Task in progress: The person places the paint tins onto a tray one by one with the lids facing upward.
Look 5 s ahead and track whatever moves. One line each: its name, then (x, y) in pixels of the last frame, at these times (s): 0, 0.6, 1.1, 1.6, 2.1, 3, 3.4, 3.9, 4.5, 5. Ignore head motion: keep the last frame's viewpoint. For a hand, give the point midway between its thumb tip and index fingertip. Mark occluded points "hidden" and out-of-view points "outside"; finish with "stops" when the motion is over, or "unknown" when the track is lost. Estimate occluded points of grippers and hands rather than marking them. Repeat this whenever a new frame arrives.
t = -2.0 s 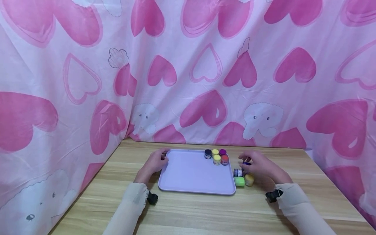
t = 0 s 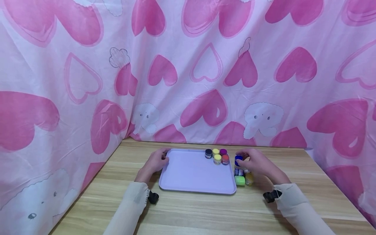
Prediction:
bright blue paint tin: (239, 161) (233, 159) (227, 158) (219, 159) (214, 158) (208, 159) stops
right hand: (238, 159) (233, 159) (226, 157) (218, 159) (213, 159) (207, 159) (207, 160) (212, 158) (226, 162) (233, 169)

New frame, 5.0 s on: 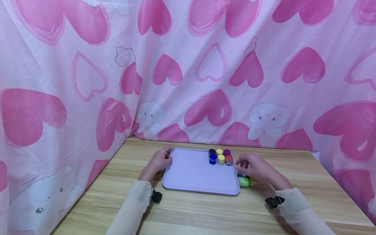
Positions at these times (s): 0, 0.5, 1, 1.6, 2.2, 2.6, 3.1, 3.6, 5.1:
dark indigo paint tin: (241, 174) (242, 172) (242, 172) (241, 169) (237, 164) (233, 164) (231, 166) stops
right hand: (237, 170) (238, 174) (238, 173) (238, 169) (236, 164) (232, 165) (231, 166) (231, 167) (250, 171)

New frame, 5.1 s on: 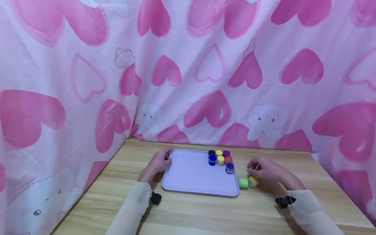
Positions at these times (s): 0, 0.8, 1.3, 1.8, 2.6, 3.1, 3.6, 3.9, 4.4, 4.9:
tan yellow paint tin: (251, 172) (252, 170) (247, 168) (237, 166) (225, 166) (223, 166) stops
right hand: (249, 172) (251, 171) (245, 167) (235, 166) (223, 166) (221, 167) (220, 169) (221, 169) stops

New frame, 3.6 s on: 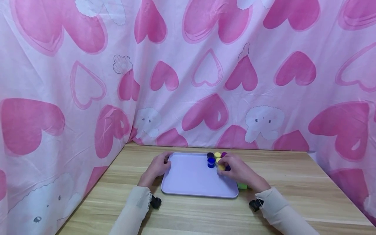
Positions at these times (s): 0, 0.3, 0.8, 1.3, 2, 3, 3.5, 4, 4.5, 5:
light green paint tin: (242, 186) (242, 186) (242, 186) (242, 186) (242, 186) (242, 182) (241, 178) (239, 173) (235, 173) (230, 172)
right hand: (219, 171) (219, 171) (220, 170) (222, 170) (232, 171) (237, 185) (237, 180) (237, 175) (235, 175) (230, 175)

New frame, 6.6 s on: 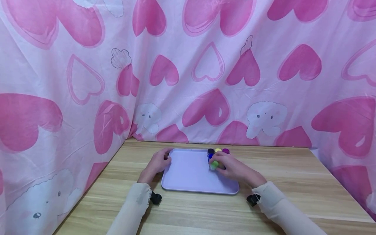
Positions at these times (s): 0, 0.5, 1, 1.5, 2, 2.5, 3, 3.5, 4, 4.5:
right hand: (213, 169) (214, 167) (216, 163) (225, 165) (234, 169) (240, 174) (245, 176) (247, 179) (249, 180) (244, 176)

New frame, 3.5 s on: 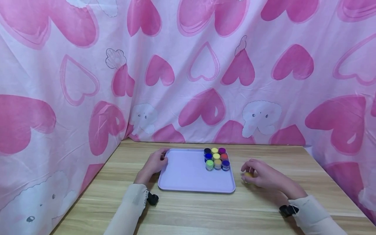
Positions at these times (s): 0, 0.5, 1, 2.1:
golden ochre paint tin: (247, 177) (247, 177) (242, 174) (229, 170)
right hand: (243, 177) (245, 178) (240, 175) (227, 171)

